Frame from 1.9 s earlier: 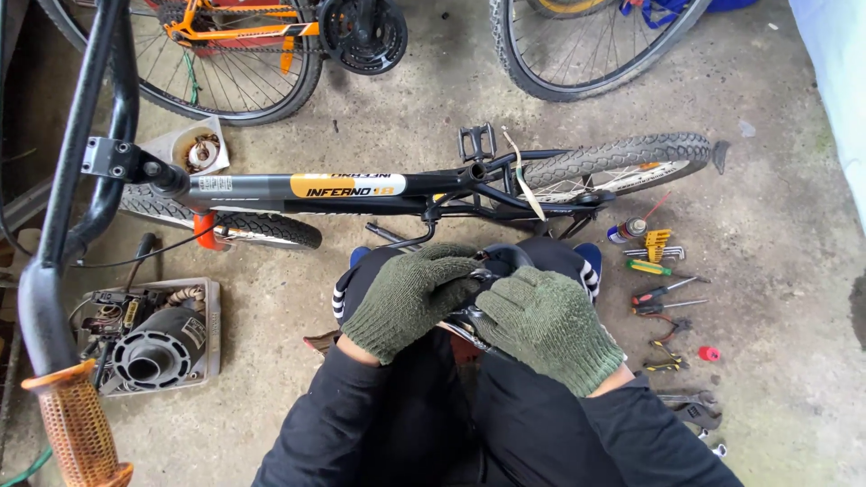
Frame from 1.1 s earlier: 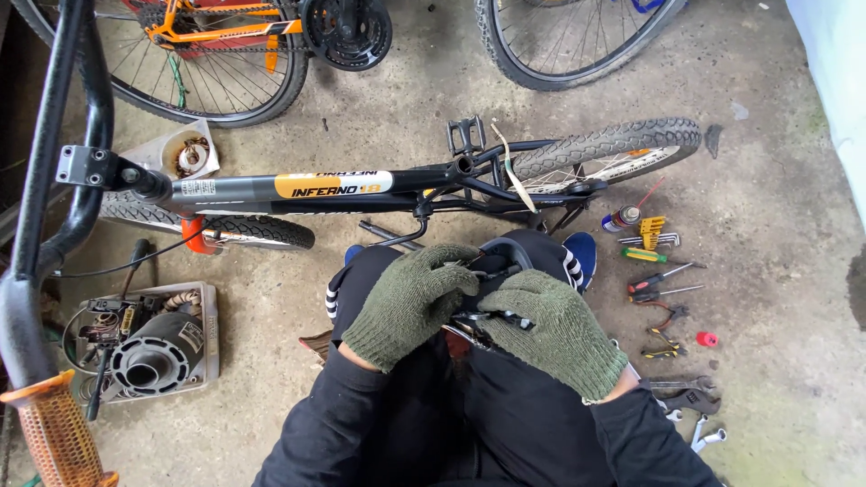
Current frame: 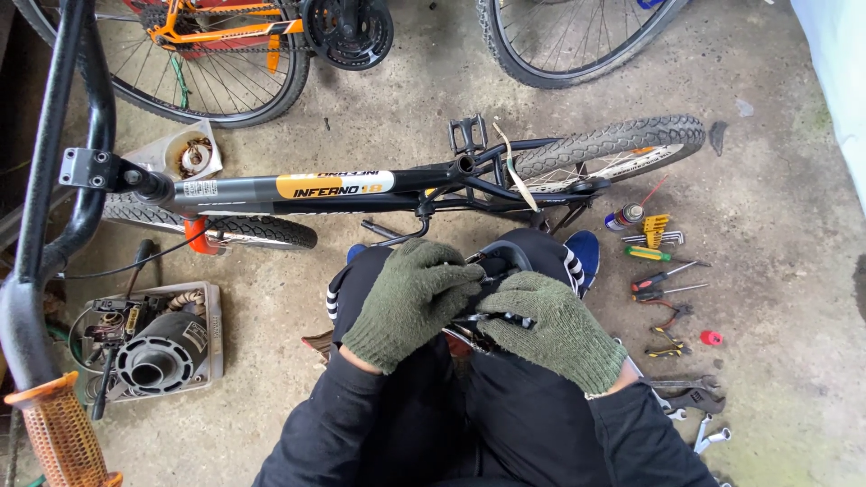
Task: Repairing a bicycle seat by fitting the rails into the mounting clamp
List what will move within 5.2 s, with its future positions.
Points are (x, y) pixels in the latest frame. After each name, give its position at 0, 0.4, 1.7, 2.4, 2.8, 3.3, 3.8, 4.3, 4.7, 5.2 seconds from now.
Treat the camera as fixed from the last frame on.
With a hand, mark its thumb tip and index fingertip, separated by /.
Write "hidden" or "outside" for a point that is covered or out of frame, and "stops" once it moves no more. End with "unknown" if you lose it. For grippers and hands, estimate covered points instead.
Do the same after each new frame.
left hand: (476, 293)/(482, 279) (475, 289)/(480, 270) (480, 298)/(486, 275) (468, 304)/(479, 289) (505, 303)/(485, 283) (491, 303)/(498, 283) (494, 317)/(498, 296) (476, 309)/(489, 297) (456, 314)/(453, 303) (479, 325)/(475, 312)
right hand: (489, 333)/(481, 310) (485, 334)/(480, 312) (485, 331)/(482, 309) (485, 332)/(485, 311) (493, 332)/(489, 313) (506, 333)/(486, 313) (493, 344)/(485, 310) (503, 326)/(487, 303) (486, 341)/(487, 321) (490, 340)/(487, 327)

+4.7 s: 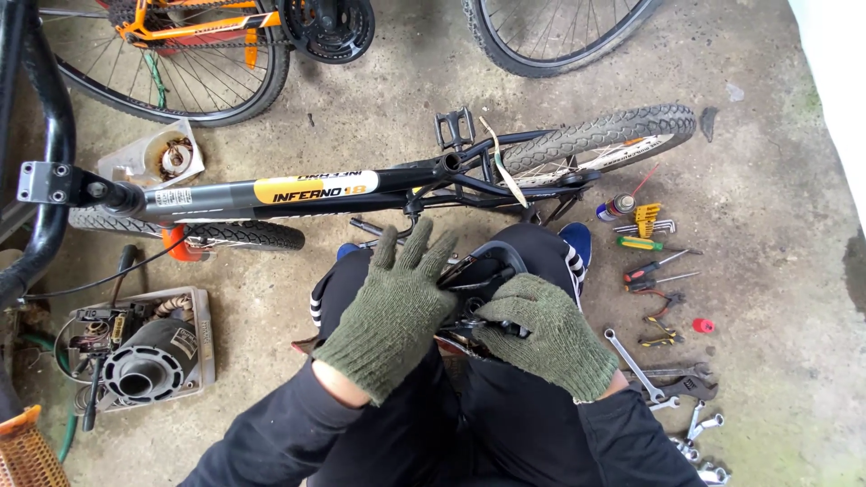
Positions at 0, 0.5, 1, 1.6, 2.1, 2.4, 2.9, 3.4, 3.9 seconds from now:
left hand: (448, 311)/(445, 299) (471, 322)/(468, 309) (463, 340)/(474, 310) (460, 342)/(468, 317) (464, 342)/(471, 320) (463, 351)/(480, 304) (465, 339)/(475, 321) (468, 333)/(477, 316) (470, 334)/(477, 309)
right hand: (480, 337)/(480, 316) (485, 336)/(480, 322) (488, 332)/(487, 286) (496, 315)/(489, 291) (499, 323)/(501, 312) (504, 320)/(495, 303) (512, 326)/(505, 299) (502, 312)/(487, 285) (469, 291)/(464, 269)

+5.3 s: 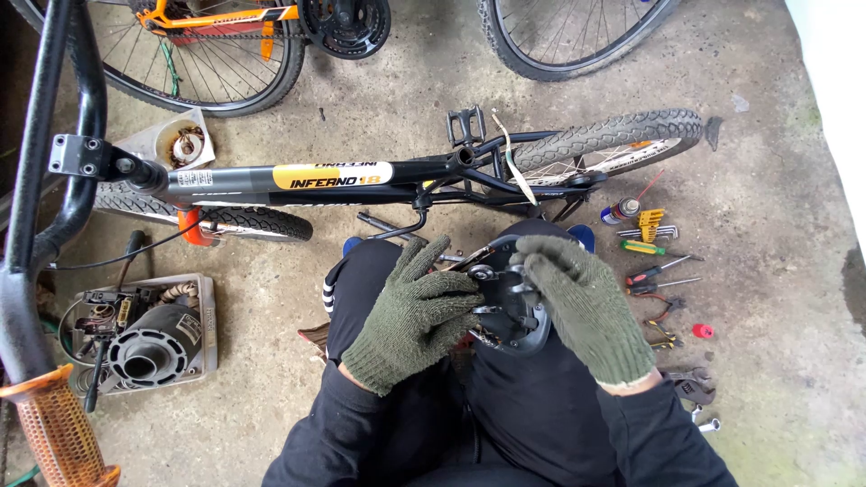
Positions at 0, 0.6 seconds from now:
right hand: (523, 261)/(520, 243) (490, 311)/(498, 269)

